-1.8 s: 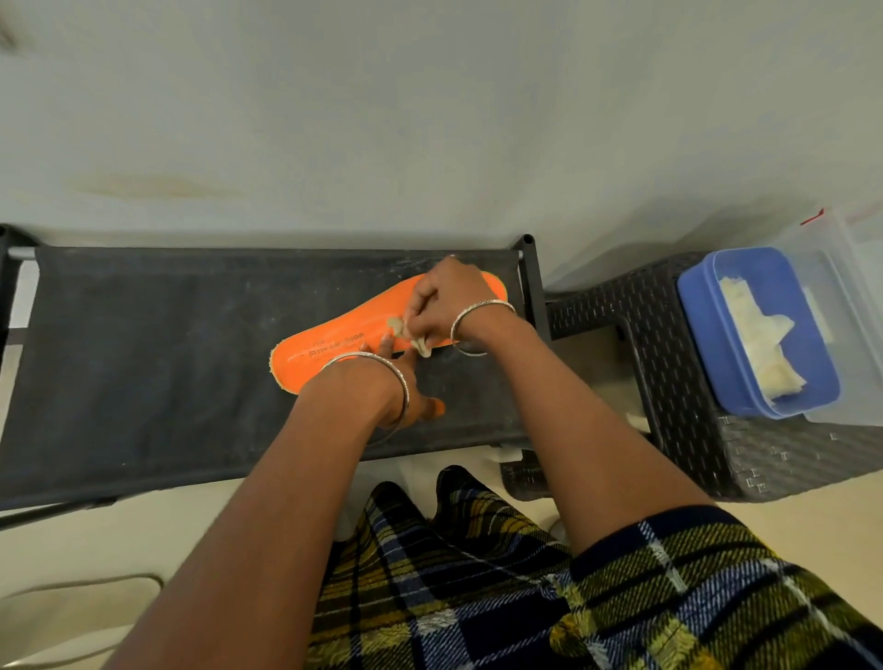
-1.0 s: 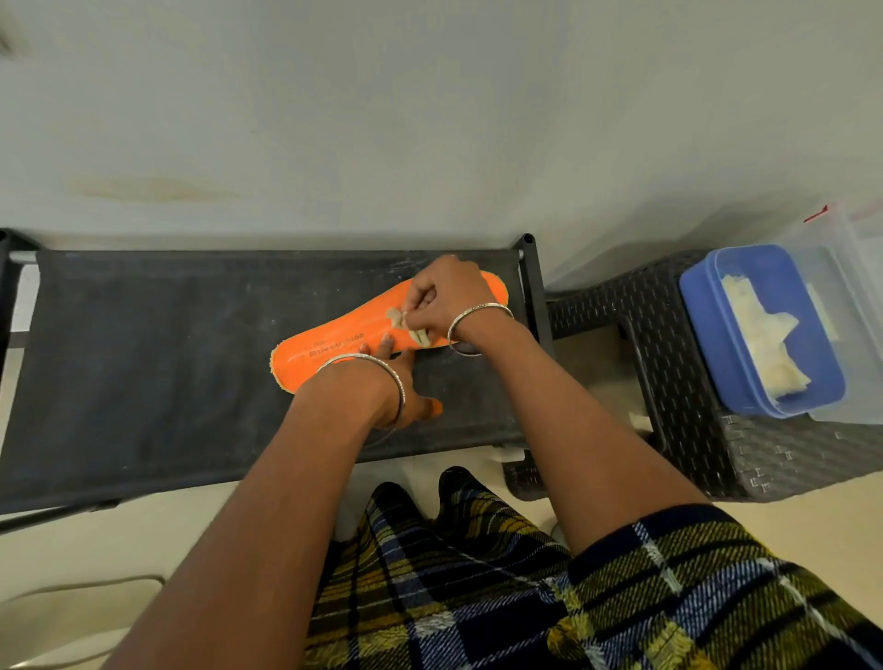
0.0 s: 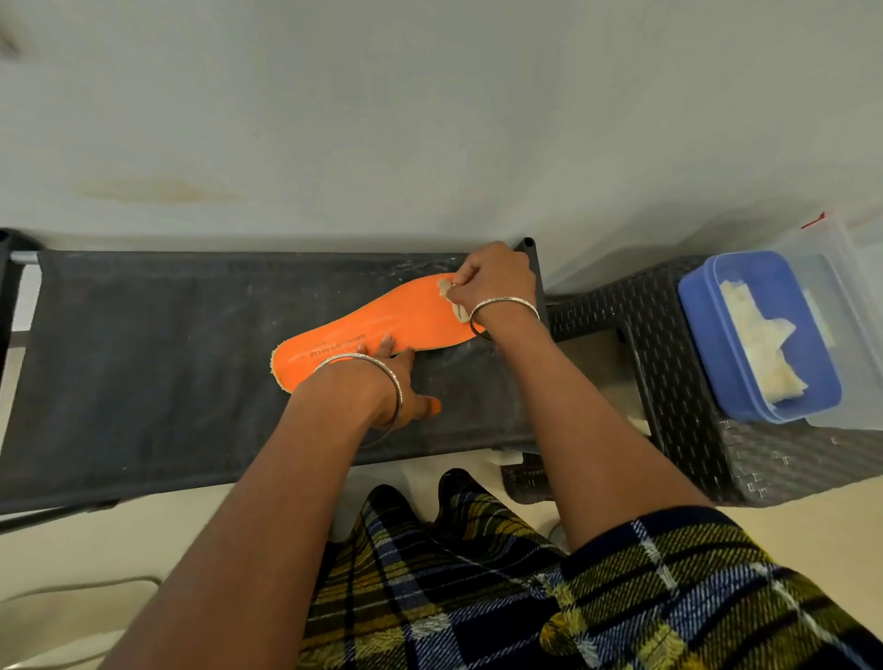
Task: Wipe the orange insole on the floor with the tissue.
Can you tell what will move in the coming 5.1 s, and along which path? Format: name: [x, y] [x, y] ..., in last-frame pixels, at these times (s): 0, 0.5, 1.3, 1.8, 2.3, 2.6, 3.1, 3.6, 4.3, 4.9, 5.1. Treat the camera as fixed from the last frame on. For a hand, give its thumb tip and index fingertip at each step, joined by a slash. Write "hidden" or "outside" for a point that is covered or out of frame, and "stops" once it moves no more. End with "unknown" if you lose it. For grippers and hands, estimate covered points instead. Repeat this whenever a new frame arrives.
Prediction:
small crumpled tissue: [454, 298] [456, 319] [455, 327] [438, 282] [420, 295] [449, 287] [408, 331] [411, 305] [412, 301] [407, 333] [431, 304]
right hand: [440, 288]/[452, 290] [441, 315]/[456, 306] [446, 324]/[456, 316] [443, 284]/[443, 285] [412, 288]/[419, 290] [444, 271]/[456, 280] [407, 322]/[407, 322] [416, 297]/[411, 296] [411, 296]/[411, 295] [410, 324]/[407, 323] [421, 295]/[433, 297]

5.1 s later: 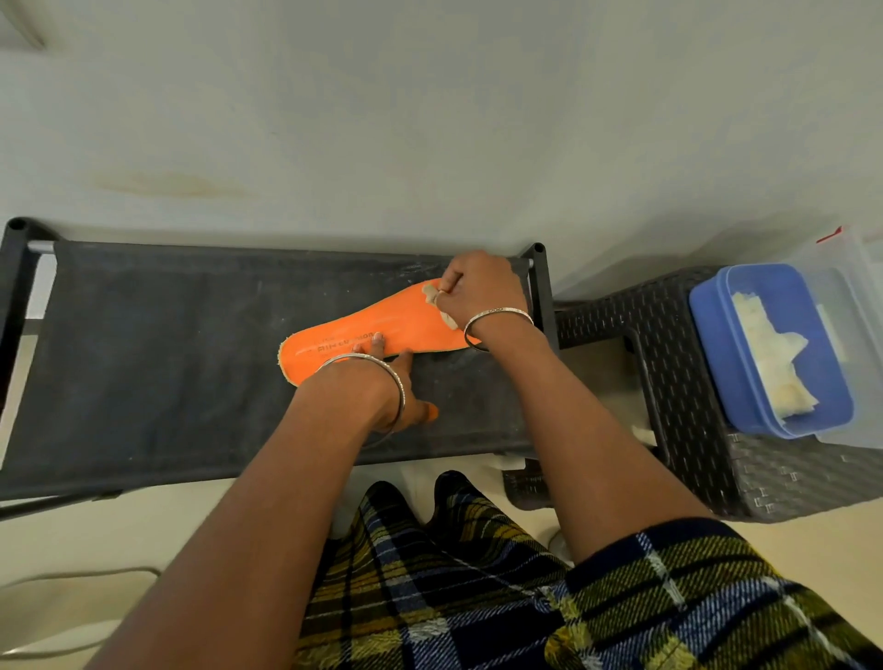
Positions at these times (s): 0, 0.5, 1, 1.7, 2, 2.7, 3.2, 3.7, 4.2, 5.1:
small crumpled tissue: [439, 305] [432, 337] [409, 332] [414, 336] [442, 320] [444, 295] [446, 286] [427, 279] [415, 297] [408, 309]
right hand: [429, 296]/[440, 299] [424, 332]/[429, 323] [417, 322]/[410, 323] [420, 327]/[417, 327] [425, 314]/[443, 304] [433, 285]/[450, 287] [448, 287]/[460, 283] [433, 286]/[431, 283] [417, 286]/[425, 288] [412, 301]/[415, 304]

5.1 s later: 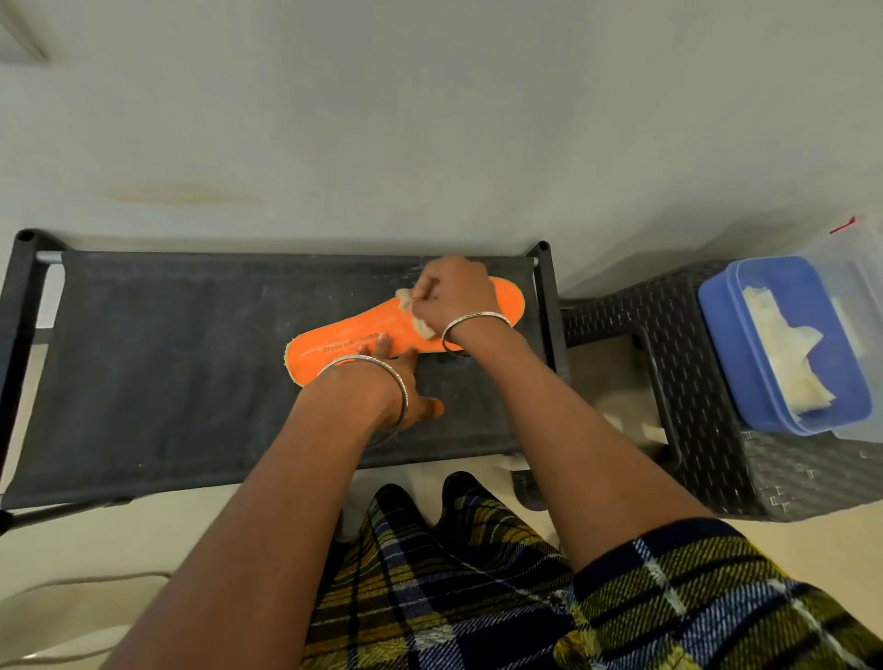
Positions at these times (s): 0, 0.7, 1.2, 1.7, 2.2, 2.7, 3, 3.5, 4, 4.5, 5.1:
small crumpled tissue: [413, 311] [454, 299] [450, 286] [456, 289] [465, 317] [478, 323] [434, 337] [425, 325] [430, 309] [424, 294] [453, 287]
right hand: [416, 302]/[419, 305] [447, 288]/[460, 290] [448, 277]/[455, 287] [453, 277]/[461, 285] [455, 305]/[478, 299] [486, 299]/[497, 281] [432, 336]/[442, 319] [429, 318]/[429, 316] [430, 302]/[433, 298] [424, 283]/[430, 284] [449, 269]/[462, 279]

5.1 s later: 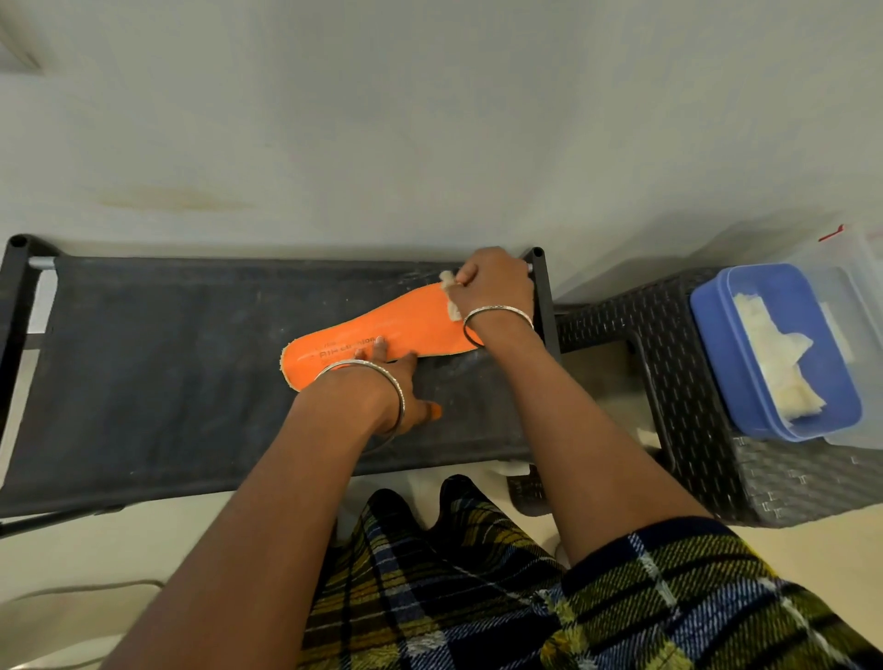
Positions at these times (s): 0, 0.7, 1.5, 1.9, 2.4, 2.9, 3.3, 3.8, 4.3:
orange insole: [399, 329] [399, 329] [399, 329] [399, 329] [399, 329] [399, 329] [402, 330] [422, 355] [379, 351]
small crumpled tissue: [450, 293] [451, 300] [442, 294] [409, 297] [418, 323] [504, 285] [480, 286] [506, 269] [484, 253]
left hand: [433, 408]/[413, 347] [435, 407]/[413, 346] [435, 406]/[415, 346] [436, 406]/[418, 344] [436, 405]/[418, 344] [438, 389]/[410, 356] [372, 342]/[354, 323] [383, 352]/[380, 360] [381, 402]/[383, 403]
right hand: [445, 275]/[458, 285] [450, 295]/[467, 291] [436, 287]/[447, 289] [419, 295]/[414, 298] [423, 311]/[426, 314] [502, 274]/[512, 277] [473, 269]/[485, 275] [503, 257]/[517, 260] [483, 237]/[495, 247]

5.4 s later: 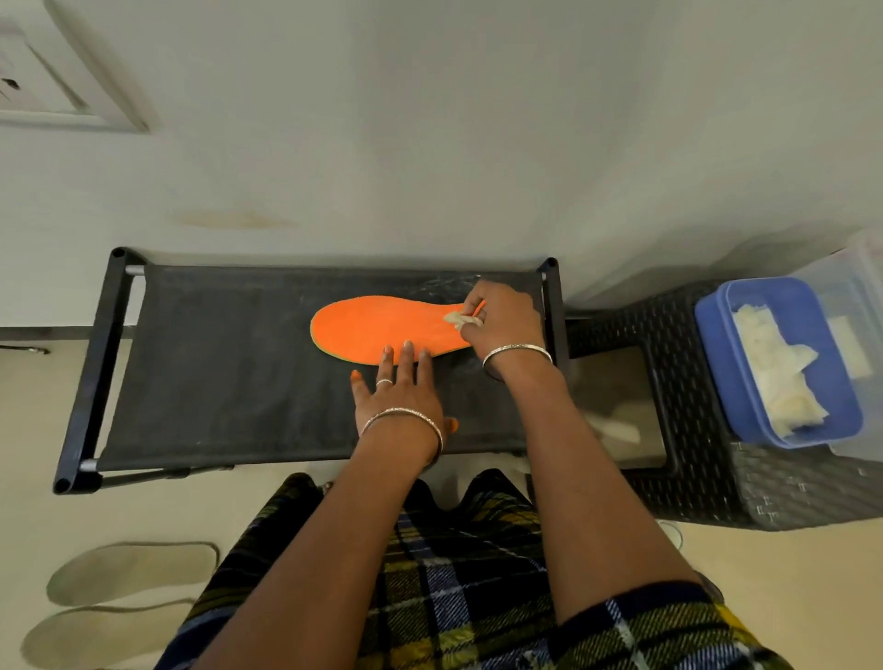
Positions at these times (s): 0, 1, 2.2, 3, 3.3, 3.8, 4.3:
small crumpled tissue: [464, 321] [429, 339] [448, 331] [465, 336] [427, 343] stops
right hand: [466, 328]/[464, 317] [427, 337]/[435, 332] [457, 321]/[461, 317] [458, 325]/[469, 326] [424, 332]/[426, 335] [423, 338]/[422, 337] [425, 332]/[427, 332]

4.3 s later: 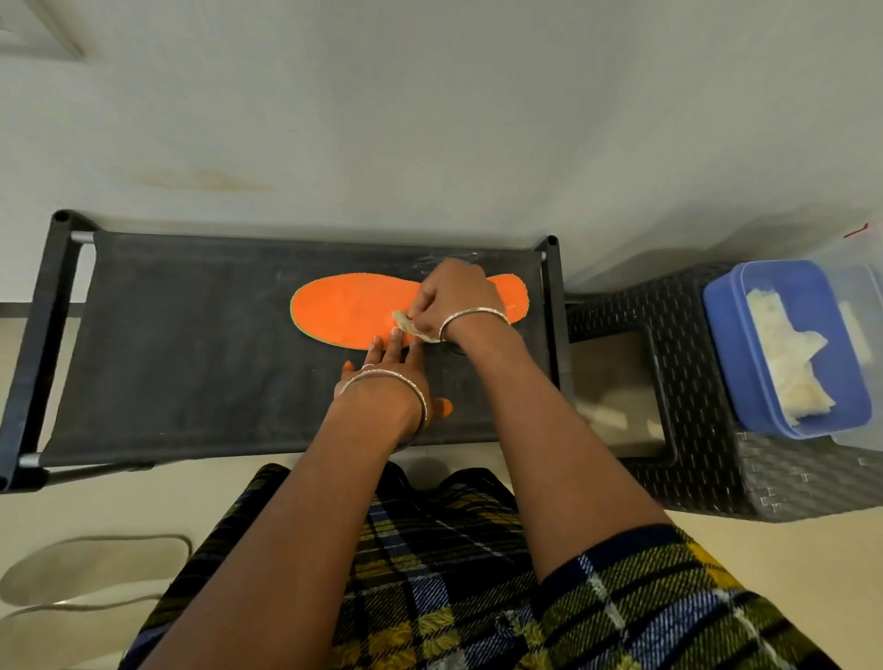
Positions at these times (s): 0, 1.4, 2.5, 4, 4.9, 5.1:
small crumpled tissue: [411, 327] [414, 317] [435, 308] [424, 292] [417, 293] [435, 295]
right hand: [415, 313]/[417, 313] [414, 314]/[422, 313] [428, 298]/[438, 297] [430, 285]/[429, 289] [420, 286]/[423, 287] [428, 286]/[442, 286]

